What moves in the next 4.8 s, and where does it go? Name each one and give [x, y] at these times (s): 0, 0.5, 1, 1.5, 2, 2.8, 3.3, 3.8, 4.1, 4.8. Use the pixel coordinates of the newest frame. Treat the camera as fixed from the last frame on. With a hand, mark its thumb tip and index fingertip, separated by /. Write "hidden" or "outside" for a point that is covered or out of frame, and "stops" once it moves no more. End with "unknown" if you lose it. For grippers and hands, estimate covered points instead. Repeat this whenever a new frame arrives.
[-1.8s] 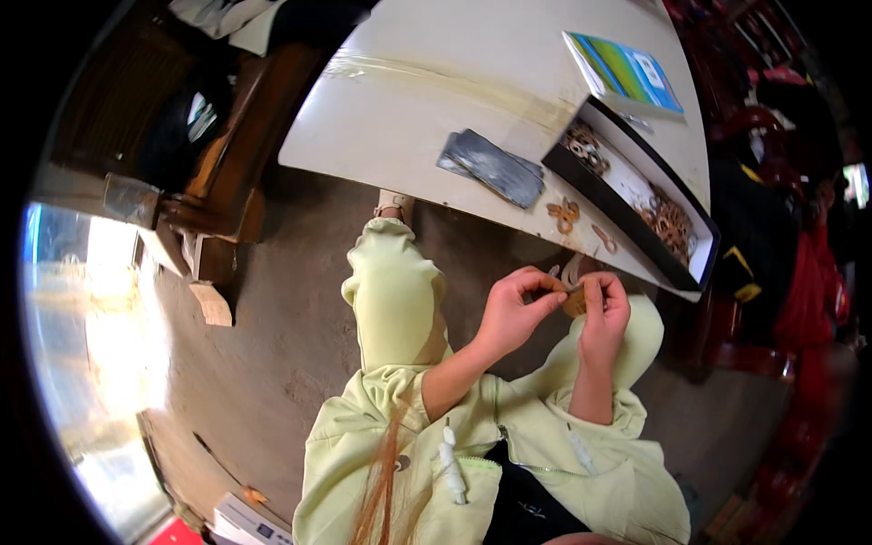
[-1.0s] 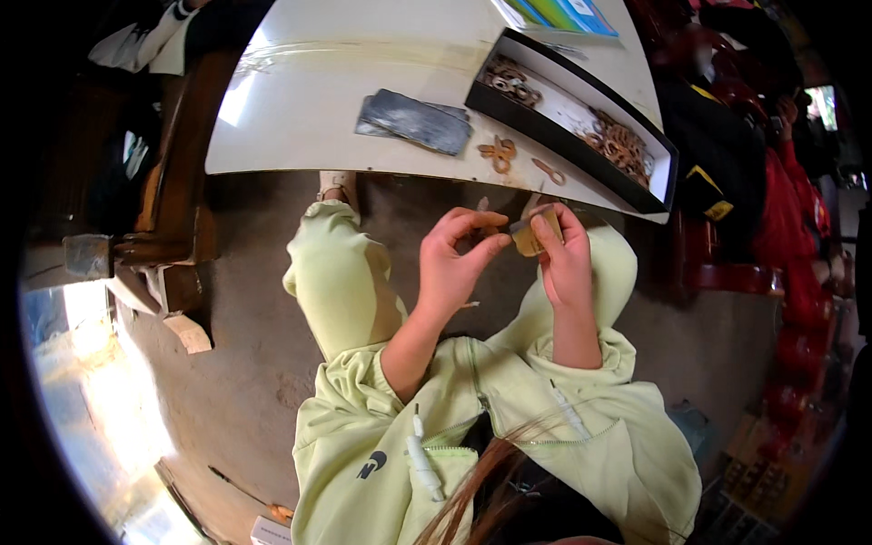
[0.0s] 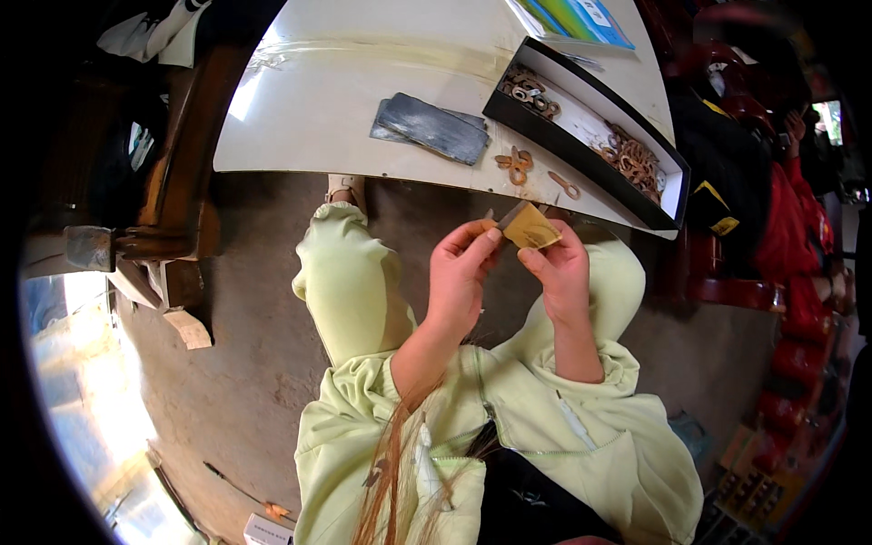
small piece of gray sandpaper with yellow backing: [529, 228] [543, 259] [520, 242] [515, 245] [520, 230] [496, 257] [485, 257] [534, 230] [533, 225] [528, 245]
rusty scissor half: [496, 228] [511, 245] hidden hidden hidden hidden hidden [499, 228] [503, 237] [495, 241]
left hand: [495, 234]/[497, 227] [498, 232]/[510, 240] [488, 231]/[493, 227] [484, 233]/[487, 231] [485, 232]/[484, 232] [478, 236]/[481, 241] [472, 236]/[476, 243] [496, 233]/[493, 222] [503, 239]/[503, 230] [506, 245]/[511, 234]
right hand: [524, 247]/[533, 224] [531, 250]/[538, 238] [511, 257]/[545, 201] [514, 268]/[514, 231] [534, 243]/[538, 220] [496, 259]/[502, 242] [504, 258]/[494, 237] [514, 240]/[511, 228] [520, 242]/[516, 227] [519, 257]/[522, 241]

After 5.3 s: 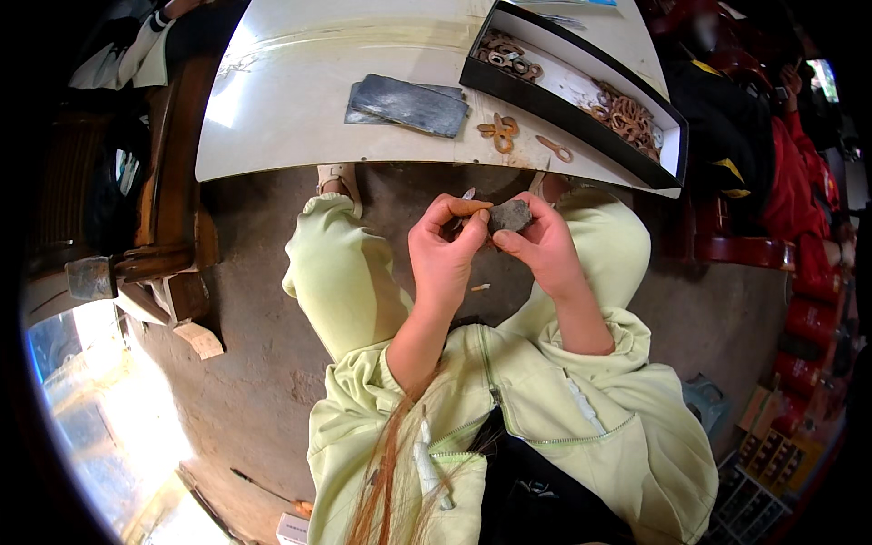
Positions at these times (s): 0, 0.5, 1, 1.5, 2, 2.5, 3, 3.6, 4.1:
small piece of gray sandpaper with yellow backing: [510, 217] [540, 205] [526, 226] stops
rusty scissor half: [480, 218] [475, 194] [493, 203] [500, 209] [494, 219] hidden hidden hidden [495, 216]
left hand: [484, 216]/[485, 211] [485, 210]/[495, 191] [493, 213]/[497, 204] stops
right hand: [500, 231]/[506, 217] [525, 208]/[534, 198] [523, 222]/[528, 203] [516, 226]/[518, 199] stops

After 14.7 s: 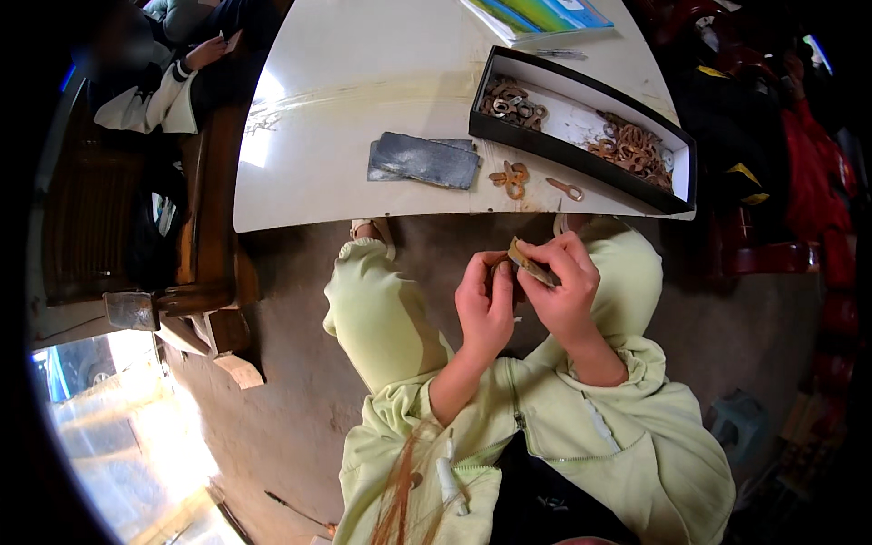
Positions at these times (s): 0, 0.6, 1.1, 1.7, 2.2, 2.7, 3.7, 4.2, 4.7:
small piece of gray sandpaper with yellow backing: [531, 264] [524, 266] [553, 249] [551, 241] [551, 249] [528, 271] [518, 272] [525, 266] [528, 257]
right hand: [522, 267]/[527, 244] [520, 269]/[524, 245] [533, 253]/[535, 240] [534, 250]/[536, 240] [533, 256]/[535, 244] [519, 274]/[524, 248] [515, 272]/[519, 247] [517, 268]/[523, 244] [521, 261]/[523, 238]

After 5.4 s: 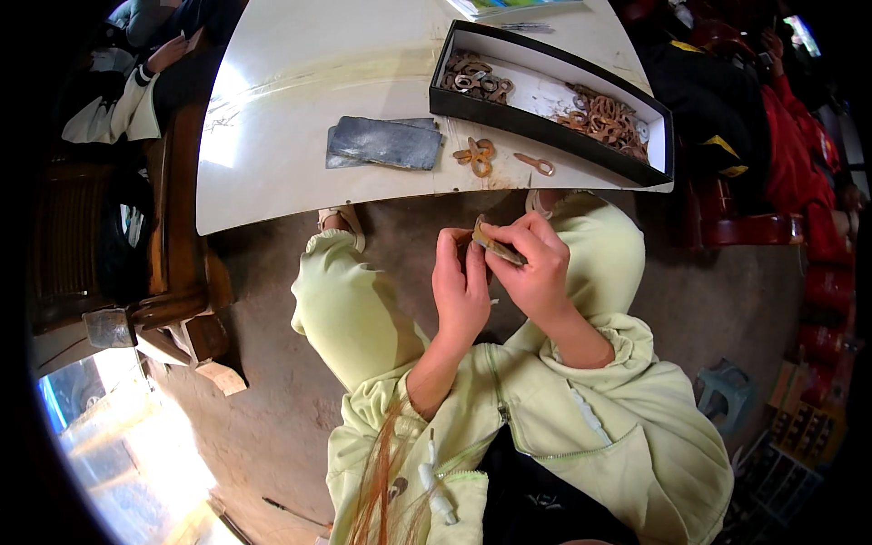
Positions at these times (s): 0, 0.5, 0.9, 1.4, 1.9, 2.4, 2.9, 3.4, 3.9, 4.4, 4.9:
small piece of gray sandpaper with yellow backing: [496, 244] [500, 245] [504, 237] [506, 238] [507, 239] [516, 242] [513, 241] [537, 225] [528, 235] [510, 242] [539, 232]
rusty scissor half: [476, 236] [477, 235] [480, 240] [482, 240] [484, 241] [477, 228] [486, 239] [502, 235] [492, 236] [483, 238] [494, 235]
right hand: [491, 246]/[493, 223] [493, 246]/[496, 223] [494, 240]/[496, 218] [496, 244]/[498, 219] [500, 242]/[502, 218] [507, 241]/[508, 219] [505, 238]/[504, 219] [519, 232]/[520, 229] [512, 236]/[512, 225] [504, 248]/[503, 226] [518, 232]/[522, 234]

